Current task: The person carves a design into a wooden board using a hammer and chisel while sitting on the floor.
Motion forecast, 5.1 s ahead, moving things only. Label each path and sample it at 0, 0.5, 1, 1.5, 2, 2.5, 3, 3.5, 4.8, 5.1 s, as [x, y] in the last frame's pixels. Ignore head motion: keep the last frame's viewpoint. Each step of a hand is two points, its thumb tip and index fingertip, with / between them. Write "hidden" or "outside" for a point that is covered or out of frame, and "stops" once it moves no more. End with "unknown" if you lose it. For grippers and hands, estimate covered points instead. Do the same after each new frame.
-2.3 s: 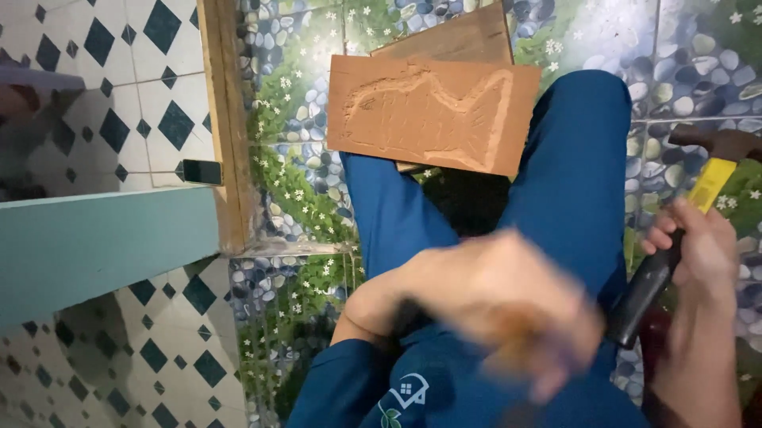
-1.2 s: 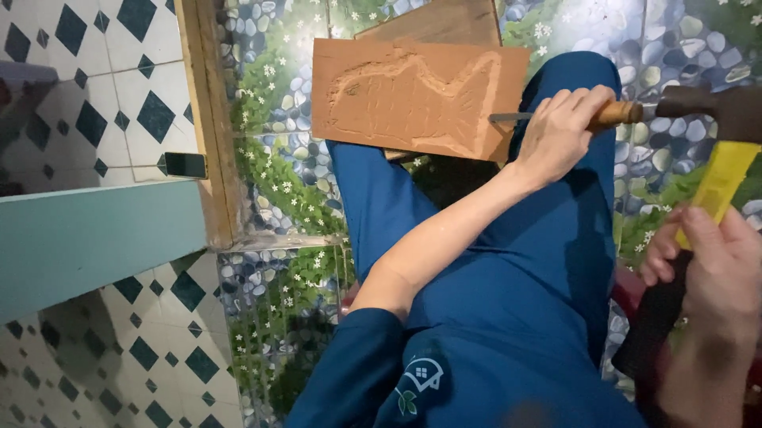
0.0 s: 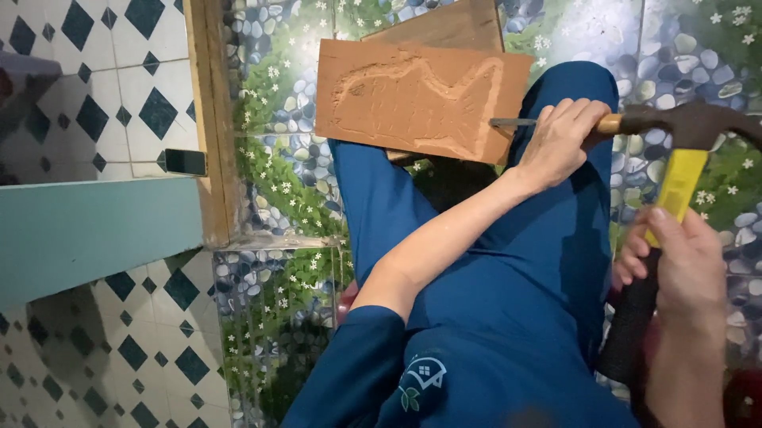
claw hammer with yellow and black handle: [666, 220] [691, 223] [684, 224] [682, 227] [686, 227] [693, 236] [667, 256] [674, 257] [645, 276] [645, 277]
chisel with wooden handle: [564, 122] [568, 123] [557, 129] [560, 155] [556, 160] [552, 160] [551, 156] [557, 167] [554, 178] [550, 176]
left hand: [587, 129]/[605, 122] [583, 135]/[602, 122] [581, 135]/[593, 130] [573, 168]/[592, 154] [573, 171]/[588, 157] [576, 169]/[584, 160] [571, 163]/[581, 158] [569, 180]/[590, 169] [565, 189]/[583, 183] [571, 187]/[582, 182]
right hand: [650, 207]/[642, 222] [674, 208]/[666, 221] [662, 212]/[657, 220] [662, 214]/[657, 225] [664, 218]/[662, 233] [670, 224]/[664, 237] [643, 249]/[645, 260] [651, 251]/[651, 267] [629, 265]/[627, 278] [627, 265]/[625, 280]

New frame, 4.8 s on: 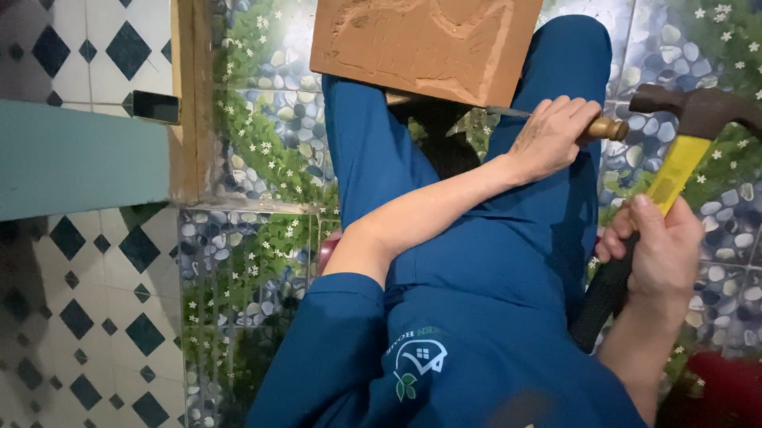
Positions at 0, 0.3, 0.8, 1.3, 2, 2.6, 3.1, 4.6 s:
left hand: [568, 135]/[589, 125] [575, 131]/[588, 123] [590, 128]/[589, 120] [585, 126]/[588, 117] [577, 122]/[586, 114] [573, 119]/[580, 114] [574, 122]/[580, 115] [566, 143]/[567, 137]

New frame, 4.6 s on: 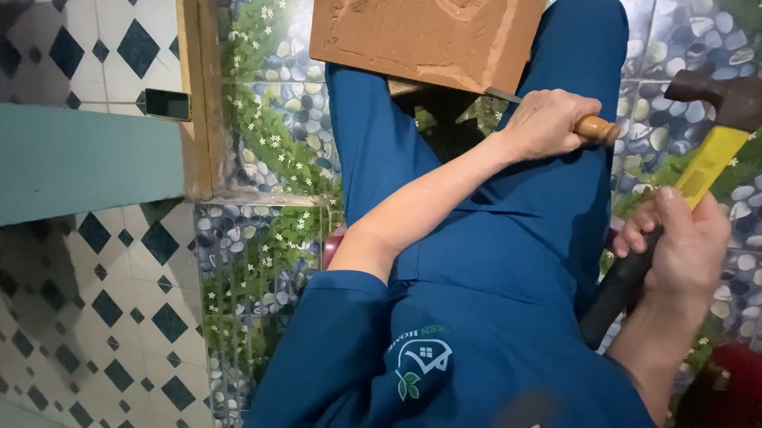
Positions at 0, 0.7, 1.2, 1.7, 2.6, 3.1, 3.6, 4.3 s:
carved brown wooden board: [425, 31] [425, 31] [431, 32] [417, 16] [435, 5] outside stops
claw hammer with yellow and black handle: [679, 200] [679, 202] [593, 54] outside [633, 49] [620, 124] [623, 128] [666, 112]
chisel with wooden handle: [554, 113] [409, 35] outside [305, 36] [324, 30] [405, 68] [523, 101] [588, 35]
left hand: [577, 132]/[577, 126] outside outside [327, 35]/[299, 6] [343, 33]/[313, 0] [409, 62]/[445, 67] [557, 168]/[566, 228] [636, 55]/[655, 26]
right hand: [662, 187]/[660, 197] [651, 191]/[656, 199] [569, 47]/[586, 29] outside [612, 34]/[616, 36] [606, 104]/[607, 112] [606, 109]/[610, 118] [654, 98]/[651, 97]

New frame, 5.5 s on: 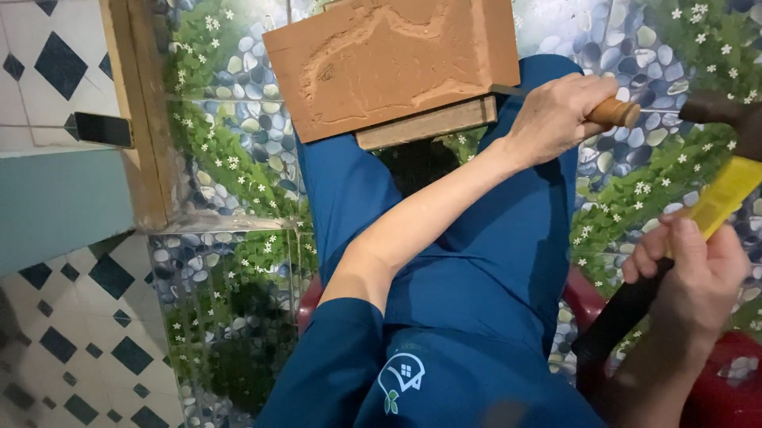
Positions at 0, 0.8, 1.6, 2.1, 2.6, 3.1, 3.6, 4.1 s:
claw hammer with yellow and black handle: [691, 232] [667, 213] [680, 233] [693, 241] [626, 220] [649, 232] [628, 242] [669, 247]
chisel with wooden handle: [567, 103] [568, 98] [564, 111] [565, 110] [561, 114] [562, 116] [556, 118] [571, 134]
left hand: [611, 122]/[604, 110] [603, 114]/[598, 110] [608, 134]/[599, 122] [600, 130]/[598, 122] [597, 137]/[588, 129] [590, 134]/[587, 129] [575, 132]/[578, 132] [586, 148]/[591, 152]
right hand: [679, 218]/[664, 224] [658, 198]/[650, 210] [668, 214]/[662, 227] [682, 220]/[668, 230] [622, 206]/[620, 217] [637, 216]/[635, 228] [622, 224]/[626, 233] [659, 232]/[653, 246]

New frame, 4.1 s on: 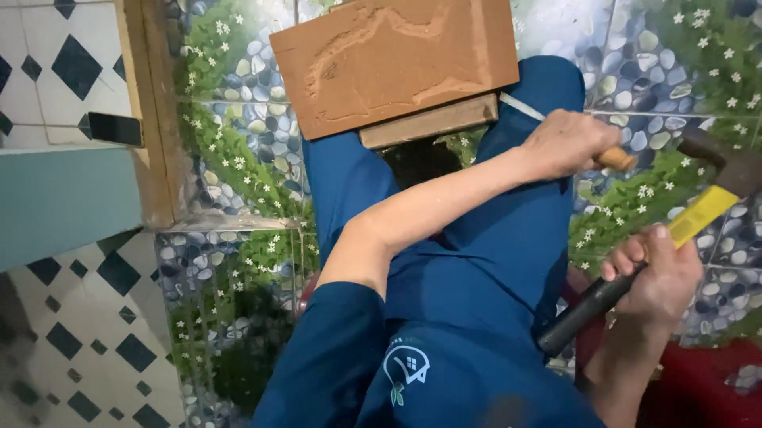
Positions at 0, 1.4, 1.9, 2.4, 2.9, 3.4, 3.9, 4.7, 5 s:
claw hammer with yellow and black handle: [664, 241] [639, 235] [652, 244] [668, 250] [636, 239] [646, 248] [655, 249] [662, 254] [648, 249]
chisel with wooden handle: [568, 132] [551, 114] [555, 120] [557, 117] [556, 117] [553, 119] [549, 122] stops
left hand: [583, 146]/[588, 149] [579, 135]/[574, 136] [583, 141]/[578, 135] [592, 135]/[582, 132] [582, 137]/[577, 134] [571, 135]/[574, 136] [569, 142]/[569, 139] [563, 145]/[568, 145] [570, 144]/[569, 143]
right hand: [654, 227]/[649, 240] [633, 222]/[629, 230] [639, 233]/[637, 245] [655, 234]/[647, 248] [625, 227]/[621, 238] [635, 233]/[634, 246] [639, 239]/[637, 250] [645, 244]/[643, 256] [629, 240]/[625, 249]

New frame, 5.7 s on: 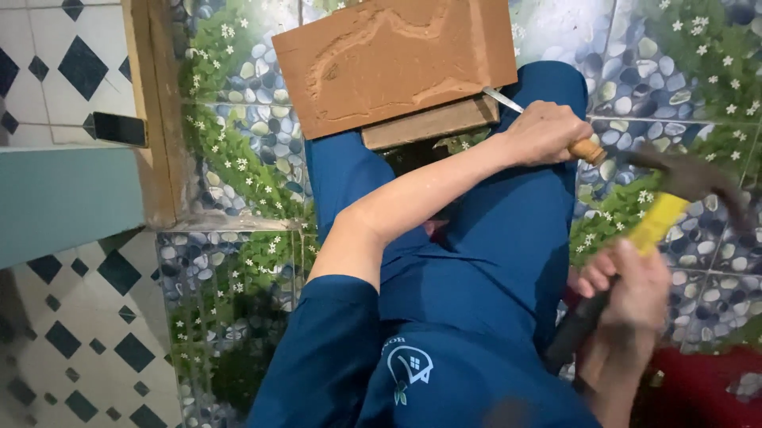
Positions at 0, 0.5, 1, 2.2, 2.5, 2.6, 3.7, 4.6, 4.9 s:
carved brown wooden board: [396, 59] [396, 59] [396, 59] [396, 59] [390, 61] [389, 69] [395, 71] [378, 76] [378, 76]
claw hammer with yellow and black handle: [633, 250] [648, 253] [640, 245] [606, 226] [582, 207] [576, 214] [604, 215] [623, 223] [632, 222]
chisel with wooden handle: [547, 125] [546, 116] [549, 117] [375, 45] [308, 46] [311, 53] [294, 67] [528, 117] [541, 113]
left hand: [564, 143]/[562, 142] [562, 136]/[566, 134] [565, 135]/[567, 135] [423, 12]/[406, 4] [356, 27]/[342, 4] [357, 36]/[345, 11] [342, 58]/[332, 35] [558, 137]/[565, 124] [578, 130]/[578, 111]
right hand: [618, 236]/[616, 245] [635, 240]/[633, 244] [627, 235]/[625, 245] [589, 212]/[594, 223] [566, 198]/[573, 204] [559, 201]/[566, 205] [587, 197]/[586, 196] [612, 204]/[610, 216] [618, 206]/[618, 216]

